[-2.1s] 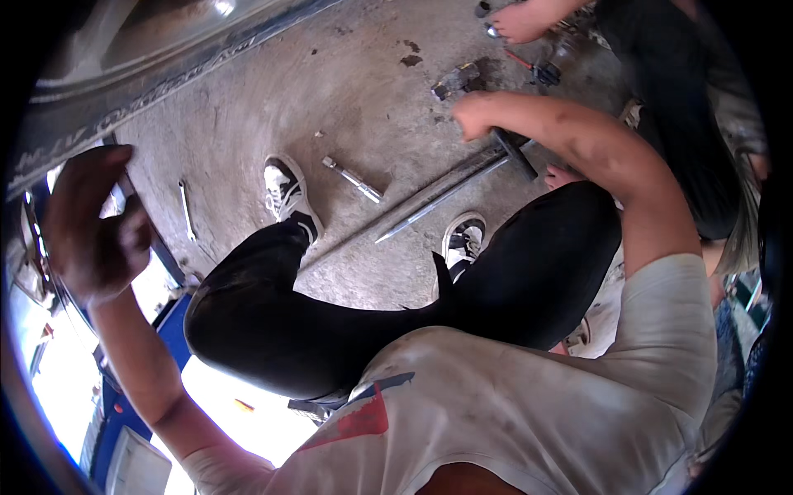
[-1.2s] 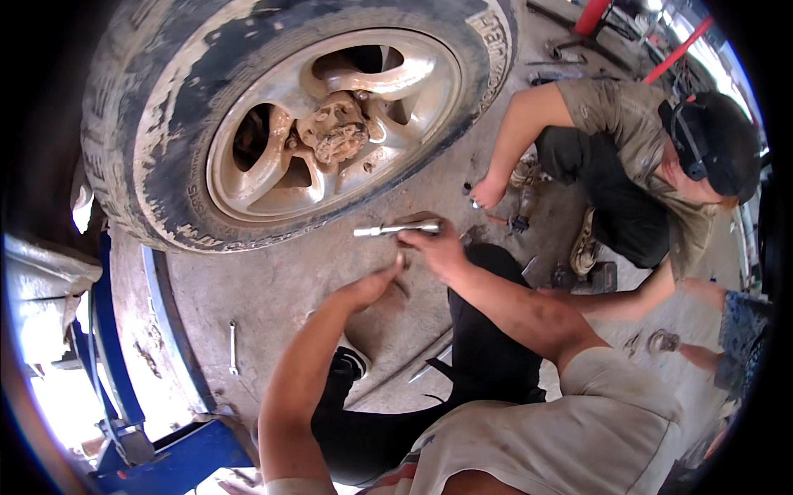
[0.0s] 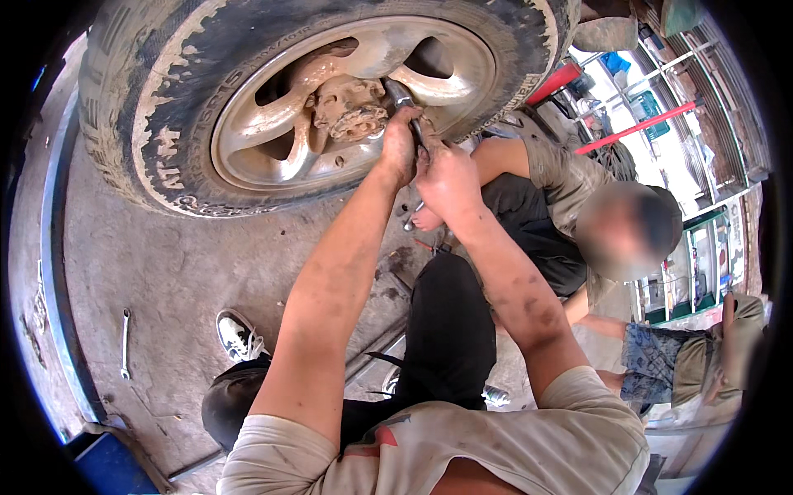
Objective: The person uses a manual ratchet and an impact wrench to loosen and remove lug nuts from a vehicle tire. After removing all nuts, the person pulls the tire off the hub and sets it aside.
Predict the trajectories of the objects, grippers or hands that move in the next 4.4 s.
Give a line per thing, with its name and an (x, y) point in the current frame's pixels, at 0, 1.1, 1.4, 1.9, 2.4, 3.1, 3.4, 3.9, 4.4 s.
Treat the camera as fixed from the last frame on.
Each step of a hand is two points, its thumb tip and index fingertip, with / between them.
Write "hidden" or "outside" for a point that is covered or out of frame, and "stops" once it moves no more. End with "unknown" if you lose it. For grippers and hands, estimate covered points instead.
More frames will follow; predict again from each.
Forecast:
chrome socket with extension bar: (408, 114) (401, 110) (407, 123) (381, 128) hidden hidden hidden hidden hidden
ratchet wrench with dark handle: (416, 214) (416, 214) (416, 214) (416, 214) (409, 225) hidden hidden hidden (452, 223)
left hand: (416, 110)/(424, 119) (409, 98)/(431, 108) (408, 95)/(429, 114) (391, 93)/(410, 113) (408, 102)/(429, 122) (401, 102)/(418, 118) (388, 110)/(404, 123) (394, 79)/(406, 92) (410, 87)/(426, 110)
right hand: (425, 153)/(425, 127) (422, 131)/(418, 114) (427, 142)/(430, 124) (418, 237)/(416, 233) (404, 225)/(397, 214) (414, 237)/(406, 222) (397, 231)/(394, 214) (395, 227)/(392, 209) (438, 228)/(430, 203)

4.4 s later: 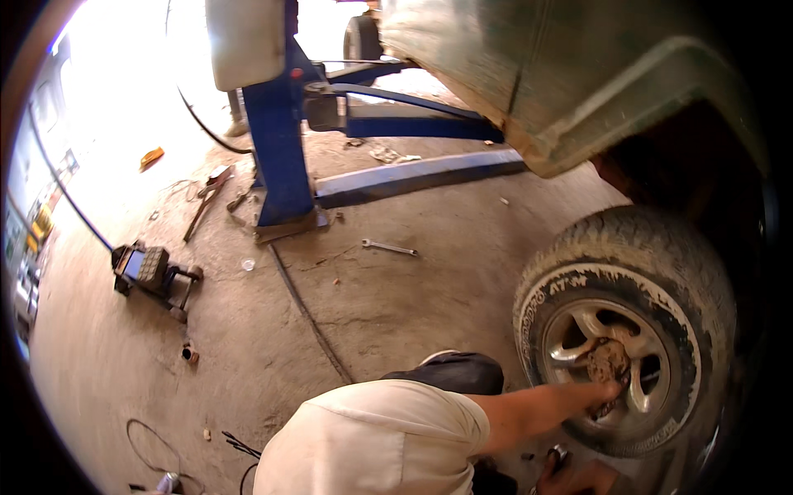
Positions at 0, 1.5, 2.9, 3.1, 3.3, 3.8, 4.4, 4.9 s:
chrome socket with extension bar: hidden (602, 410) (607, 395) stops
ratchet wrench with dark handle: (554, 463) (591, 445) (564, 426) (578, 437) (571, 439) stops
left hand: (628, 385)/(618, 409) (630, 384)/(620, 408) (621, 381)/(616, 395) (621, 383)/(616, 393) (623, 385)/(617, 395) stops
right hand: (549, 454)/(562, 445) (585, 442)/(599, 433) (590, 430)/(577, 418) (586, 422)/(586, 428) (601, 440)/(587, 422) (605, 436)/(601, 414) (602, 426)/(591, 422) (598, 438)/(583, 420)

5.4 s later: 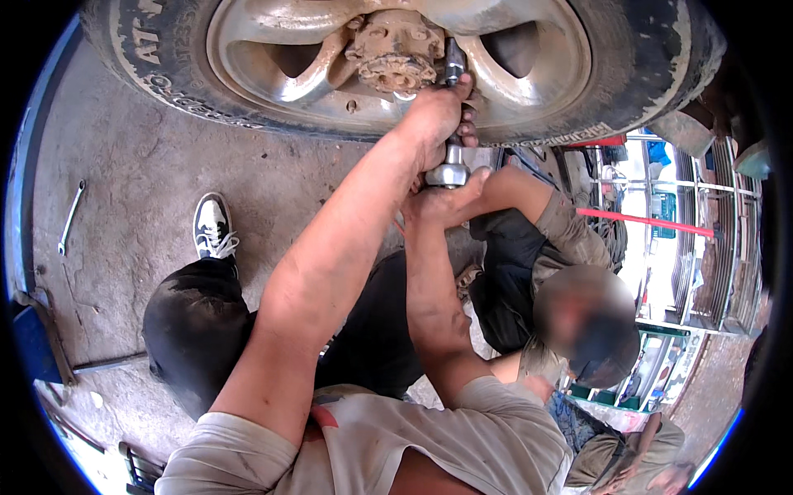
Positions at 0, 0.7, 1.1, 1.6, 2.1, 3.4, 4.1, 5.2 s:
ratchet wrench with dark handle: (437, 186) (440, 185) (446, 186) (464, 182) (455, 192) (464, 187) (469, 184) (487, 187)
left hand: (472, 79)/(474, 101) (466, 75)/(475, 97) (470, 78)/(482, 99) (432, 96)/(461, 107) (475, 163)/(460, 154) (471, 160)/(473, 152) (471, 158)/(475, 153) (475, 157)/(480, 149)
right hand: (494, 175)/(453, 140) (485, 169)/(443, 163) (498, 182)/(452, 157) (487, 175)/(466, 168) (452, 210)/(467, 201) (454, 195)/(468, 190) (465, 193)/(478, 188) (488, 198)/(498, 196)

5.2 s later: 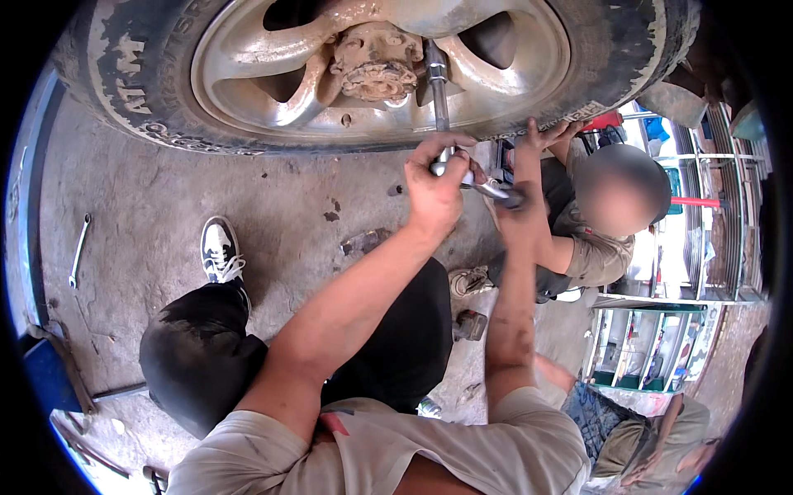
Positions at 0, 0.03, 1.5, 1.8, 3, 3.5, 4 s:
chrome socket with extension bar: (439, 93) (436, 91) (444, 99) (439, 91) (446, 117) (406, 169) (333, 101)
ratchet wrench with dark handle: (483, 184) (485, 181) (414, 189) (479, 187) hidden (431, 249) (368, 190)
left hand: (466, 156)/(471, 148) (464, 154)/(470, 144) (462, 162)/(462, 160) (462, 154)/(469, 153) (466, 179)/(443, 147) (419, 216)/(421, 199) (319, 141)/(332, 137)
right hand: (487, 195)/(497, 192) (497, 194)/(509, 191) (404, 194)/(418, 185) (486, 190)/(490, 191) (417, 209)/(426, 197) (415, 253)/(418, 236) (358, 199)/(369, 186)

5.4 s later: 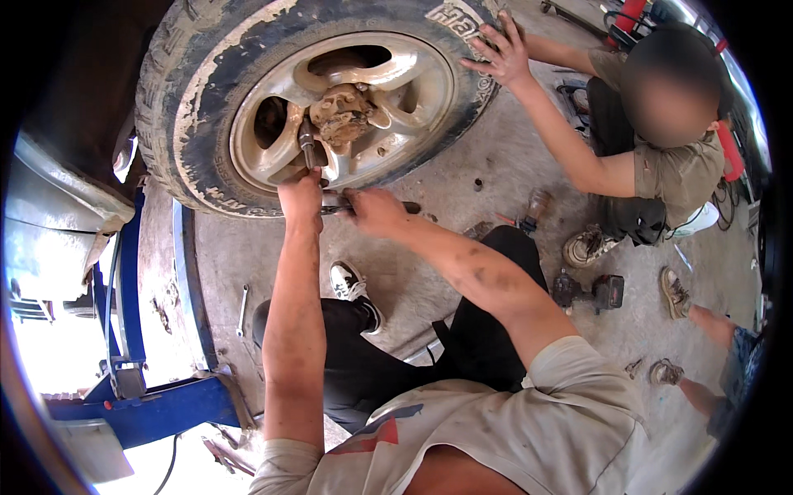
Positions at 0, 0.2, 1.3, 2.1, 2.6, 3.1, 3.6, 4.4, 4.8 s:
ratchet wrench with dark handle: (362, 207) (369, 201) (341, 202) (376, 188) (341, 205) (324, 209) (334, 206) (373, 197) (379, 193)
left hand: (317, 167)/(315, 165) (317, 169)/(318, 168) (323, 160)/(320, 158) (317, 155)/(320, 159) (316, 148)/(321, 150) (316, 145)/(318, 148) (306, 134)/(317, 142) (298, 136)/(309, 149) (298, 139)/(312, 150)
right hand: (347, 211)/(351, 200) (351, 213)/(356, 204) (339, 209)/(338, 204) (355, 197)/(353, 186) (326, 208)/(328, 194) (311, 218)/(316, 204) (314, 221)/(319, 199) (310, 223)/(324, 188) (325, 223)/(337, 198)

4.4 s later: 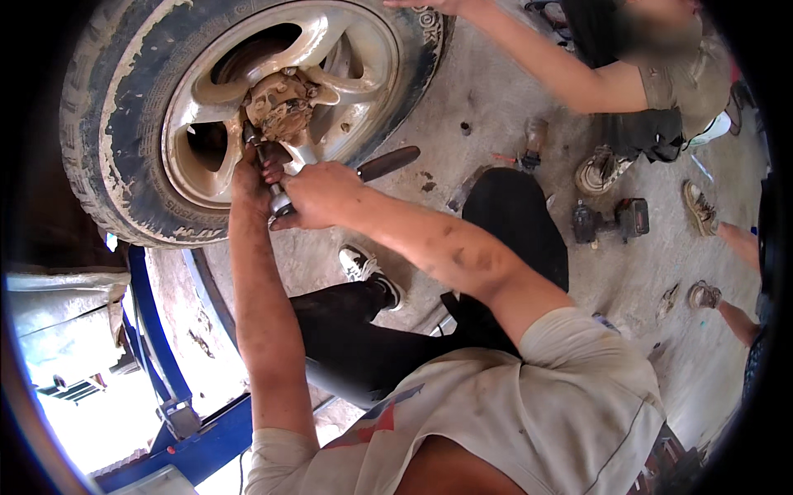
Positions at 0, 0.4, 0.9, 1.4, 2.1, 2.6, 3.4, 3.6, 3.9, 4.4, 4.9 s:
chrome socket with extension bar: (265, 167) (266, 166) (261, 175) (265, 140) (267, 132) (256, 132) (251, 131) (254, 130) (250, 133) (263, 123) (257, 130)
ratchet wrench with dark handle: (344, 181) (349, 174) (360, 188) (364, 161) (313, 175) (315, 178) (353, 159) (293, 173) (349, 161) (299, 155) (291, 204)
left hand: (251, 141)/(265, 151) (252, 144)/(268, 151) (249, 155)/(269, 159) (250, 123)/(267, 128) (255, 106)/(267, 115) (246, 109)/(265, 118) (245, 110)/(257, 126) (245, 105)/(257, 119) (247, 107)/(252, 124) (253, 102)/(258, 121) (254, 96)/(265, 110)
right hand: (285, 230)/(291, 187) (299, 225)/(307, 193) (312, 249)/(309, 207) (304, 217)/(306, 174) (286, 203)/(287, 160) (271, 180)/(282, 158) (263, 199)/(296, 181) (256, 176)/(274, 179) (257, 196)/(281, 166) (258, 177)/(274, 164) (280, 152)/(276, 146)

